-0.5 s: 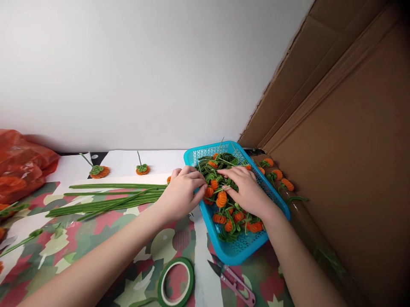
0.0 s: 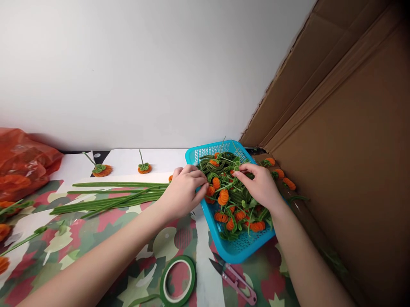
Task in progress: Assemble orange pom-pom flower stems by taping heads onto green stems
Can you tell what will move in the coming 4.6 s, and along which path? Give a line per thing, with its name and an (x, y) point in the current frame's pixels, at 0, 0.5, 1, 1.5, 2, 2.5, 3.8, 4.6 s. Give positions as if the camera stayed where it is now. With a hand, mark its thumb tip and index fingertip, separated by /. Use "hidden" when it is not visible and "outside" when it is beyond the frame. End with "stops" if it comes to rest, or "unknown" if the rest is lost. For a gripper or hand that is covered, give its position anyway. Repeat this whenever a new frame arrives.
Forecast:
green pipe-cleaner leaf: hidden hidden (210, 167) (210, 162) (208, 162) (207, 160) (181, 200) outside
small green bud on a stem: hidden hidden hidden hidden hidden (227, 204) (219, 255) outside
green pipe-cleaner sprig: (235, 164) (251, 158) (240, 169) hidden hidden hidden hidden hidden
left hand: (209, 185)/(209, 190) (208, 185)/(214, 185) (204, 175)/(205, 161) (202, 175)/(205, 159) (201, 175)/(206, 153) (201, 175)/(205, 154) (179, 216)/(178, 195) outside
right hand: (236, 172)/(236, 173) (247, 161)/(246, 162) (243, 175)/(237, 174) (243, 181)/(232, 171) (239, 182)/(233, 179) (231, 194)/(235, 201) (220, 279)/(221, 263) outside

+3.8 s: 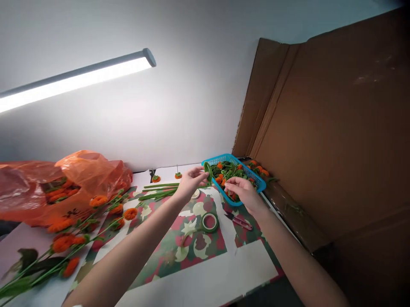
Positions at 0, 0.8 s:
green pipe-cleaner leaf: (208, 170) (162, 253)
small green bud on a stem: (224, 180) (196, 242)
left hand: (209, 172)/(206, 171) (162, 251)/(162, 240)
right hand: (225, 183)/(226, 186) (206, 247)/(206, 250)

